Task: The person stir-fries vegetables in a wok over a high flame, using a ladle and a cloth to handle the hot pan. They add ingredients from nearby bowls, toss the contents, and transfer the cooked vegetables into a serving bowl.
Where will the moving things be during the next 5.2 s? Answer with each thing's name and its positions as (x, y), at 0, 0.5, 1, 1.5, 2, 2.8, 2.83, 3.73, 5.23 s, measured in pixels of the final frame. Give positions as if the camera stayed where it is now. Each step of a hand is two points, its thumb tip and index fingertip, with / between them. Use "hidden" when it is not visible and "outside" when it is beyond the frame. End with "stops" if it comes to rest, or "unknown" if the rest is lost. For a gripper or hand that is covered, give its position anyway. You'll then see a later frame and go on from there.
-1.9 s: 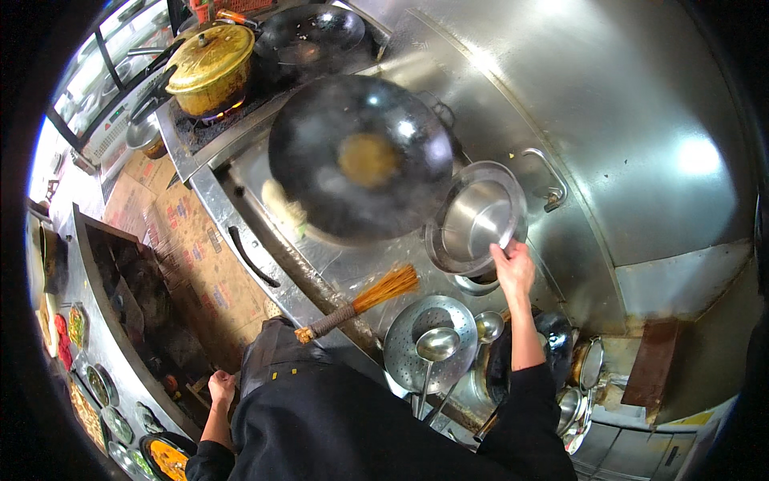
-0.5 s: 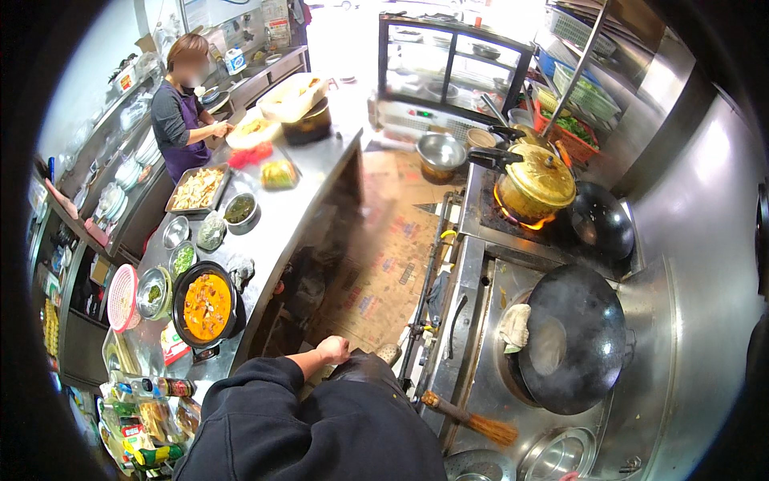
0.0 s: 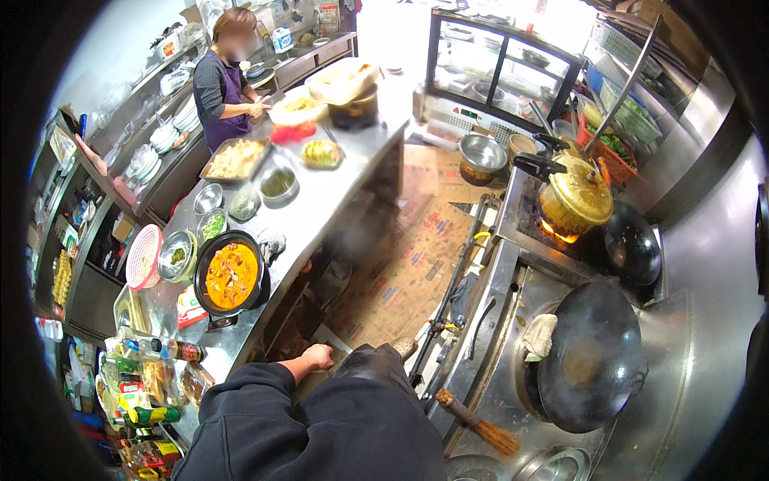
left hand: (329, 363)/(327, 360) (345, 350)/(342, 348) (360, 342)/(357, 340) (505, 411)/(506, 411) (530, 452)/(526, 462) (509, 459)/(507, 458) (507, 460)/(506, 459) (532, 476)/outside (480, 461)/(499, 466)
right hand: outside outside outside outside (543, 470)/(542, 462) (525, 462)/(522, 456) (525, 461)/(522, 455) outside outside

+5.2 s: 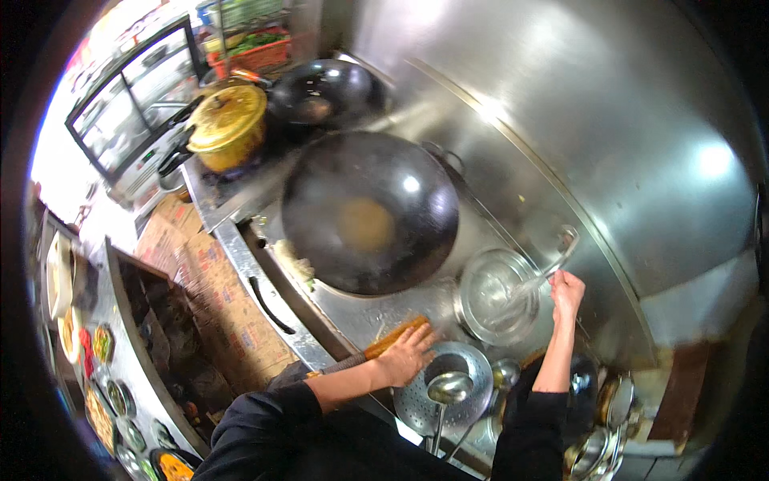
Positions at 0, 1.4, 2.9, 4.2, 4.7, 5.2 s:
bamboo wok brush: (379, 346) (379, 346) (379, 346) (379, 346) (384, 355) (384, 276)
steel swivel faucet: (560, 256) (545, 214) stops
grey crumpled rag: (163, 433) (163, 433) (134, 416) hidden hidden hidden
left hand: (415, 369)/(434, 351) (273, 375)/(272, 368) (156, 407)/(143, 396) (305, 375)/(305, 351) (327, 403)/(329, 393) (310, 257)/(312, 280)
right hand: (558, 269)/(552, 276) (402, 324)/(402, 312) (238, 394)/(234, 386) (356, 408)/(365, 400) (344, 378)/(366, 371) (406, 322)/(416, 304)

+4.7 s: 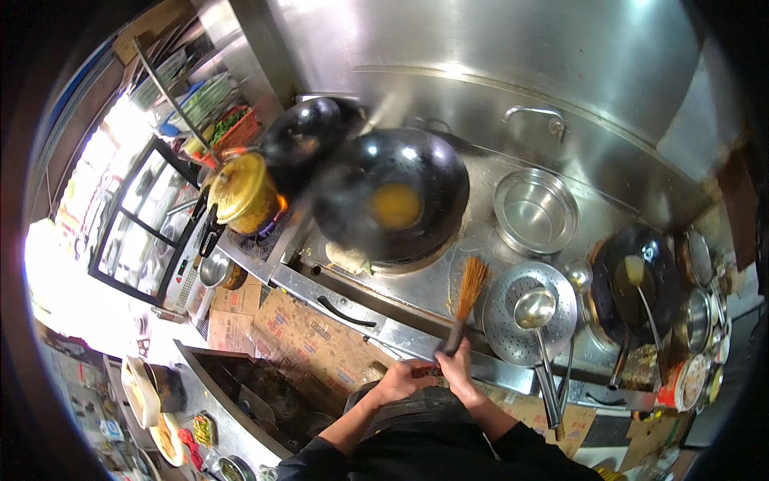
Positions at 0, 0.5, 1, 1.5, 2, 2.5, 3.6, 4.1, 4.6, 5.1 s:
large black wok: (392, 195) (383, 195) (385, 204) (378, 203) (385, 202) (385, 195) (374, 203) (390, 200) (384, 205) (394, 200)
cream folded cloth: (348, 257) (351, 260) (346, 259) (340, 258) (345, 258) (344, 252) (297, 221) (304, 210) (317, 254) (337, 256)
bamboo wok brush: (463, 310) (425, 235) (422, 238) (420, 235) (411, 242) (402, 231) (440, 190) (467, 199) (468, 308) (467, 308)
left hand: (429, 375)/(428, 367) (359, 253)/(369, 272) (361, 256)/(365, 273) (358, 258)/(360, 275) (363, 255)/(365, 276) (359, 237)/(362, 254) (315, 234)/(307, 232) (311, 226)/(309, 221) (316, 243)/(318, 245) (330, 242)/(333, 262)
right hand: (437, 350)/(455, 335) (459, 259)/(460, 240) (448, 247)/(454, 238) (454, 246)/(460, 238) (447, 250)/(453, 245) (418, 233)/(419, 231) (458, 216)/(463, 207) (484, 239)/(493, 231) (467, 359)/(478, 352) (571, 412)/(558, 431)

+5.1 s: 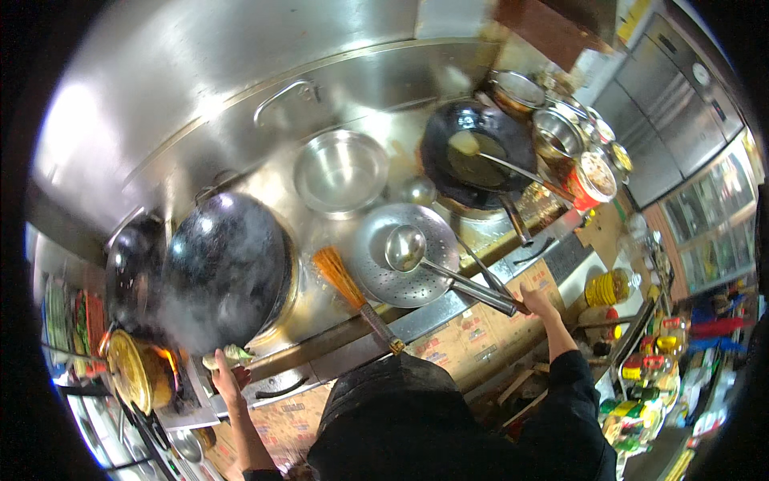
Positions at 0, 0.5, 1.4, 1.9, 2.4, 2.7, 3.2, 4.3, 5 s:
cream folded cloth: (228, 357) (229, 359) (229, 359) (249, 345) (252, 347) (235, 357) (235, 357) (244, 347) (251, 351)
long steel ladle: (406, 249) (388, 241) (344, 177) (276, 187) (276, 173) (341, 163) (338, 195) (266, 144) (447, 160)
left hand: (216, 350)/(234, 360) (270, 416)/(284, 421) (292, 434)/(282, 430) (256, 336)/(254, 332) (260, 335)/(255, 330) (262, 396)/(242, 381) (252, 427)/(231, 414) (255, 344)/(251, 341) (247, 352)/(238, 337)
right hand: (518, 285)/(524, 304) (504, 301)/(502, 302) (388, 197)/(398, 200) (400, 207)/(393, 211) (391, 206)/(376, 192) (398, 193)/(391, 189) (392, 197)/(395, 201) (317, 182)/(324, 184) (506, 297)/(500, 283)

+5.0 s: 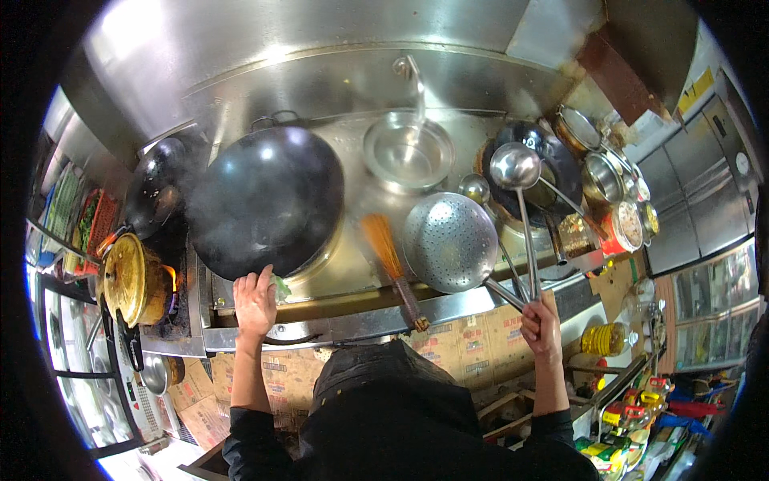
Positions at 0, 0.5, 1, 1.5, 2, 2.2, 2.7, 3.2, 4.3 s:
cream folded cloth: (276, 289) (275, 301) (302, 283) (302, 283) (302, 283) (302, 283) (302, 283) (302, 283) (232, 282)
bamboo wok brush: (394, 272) (394, 272) (401, 249) (269, 195) (287, 161) (263, 230) (263, 233) (247, 238) (344, 183)
long steel ladle: (515, 167) (452, 232) stops
left hand: (273, 288)/(268, 271) (273, 284)/(264, 286) (283, 282)/(266, 262) (265, 355)/(255, 349) (253, 366)/(247, 363) (255, 360)/(249, 354) (266, 339)/(263, 333) (290, 325)/(294, 319) (240, 278)/(228, 276)
right hand: (535, 303)/(532, 289) (473, 344)/(479, 332) (418, 304)/(421, 268) (295, 205)/(295, 196) (316, 178)/(315, 171) (302, 235)/(302, 230) (304, 240)/(303, 236) (291, 239)/(291, 236) (376, 214)/(378, 199)

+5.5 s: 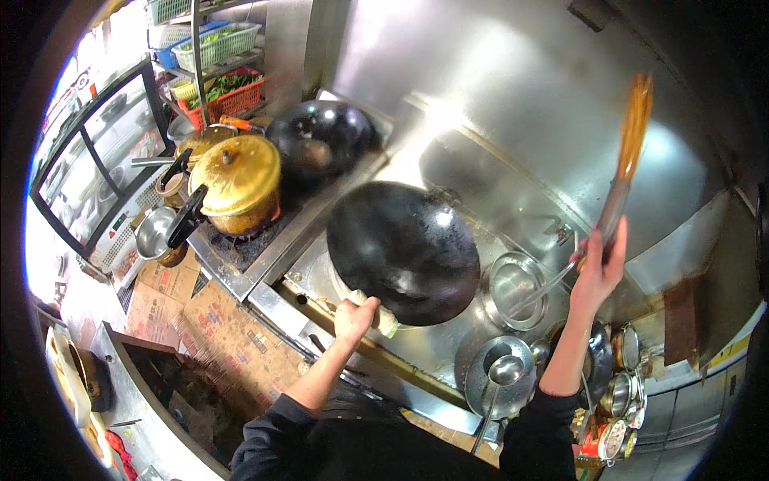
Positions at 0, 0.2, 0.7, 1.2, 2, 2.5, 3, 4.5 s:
cream folded cloth: (376, 314) (378, 314) (378, 314) (378, 314) (378, 314) (378, 314) (377, 323) (380, 287)
bamboo wok brush: (625, 168) (568, 192) (439, 285) (451, 207) (434, 272) (439, 207) (450, 255) (464, 373)
left hand: (374, 301)/(365, 314) (366, 318)/(360, 334) (271, 411)/(272, 414) (272, 422)/(274, 425) (269, 376)/(268, 368) (361, 325)/(372, 309) (382, 319)/(379, 314) (333, 453)/(337, 444)
right hand: (593, 236)/(616, 219) (526, 251)/(545, 237) (476, 314)/(474, 299) (453, 262)/(462, 246) (463, 286)/(460, 270) (417, 248)/(430, 238) (470, 302)/(473, 289) (405, 429)/(396, 435)

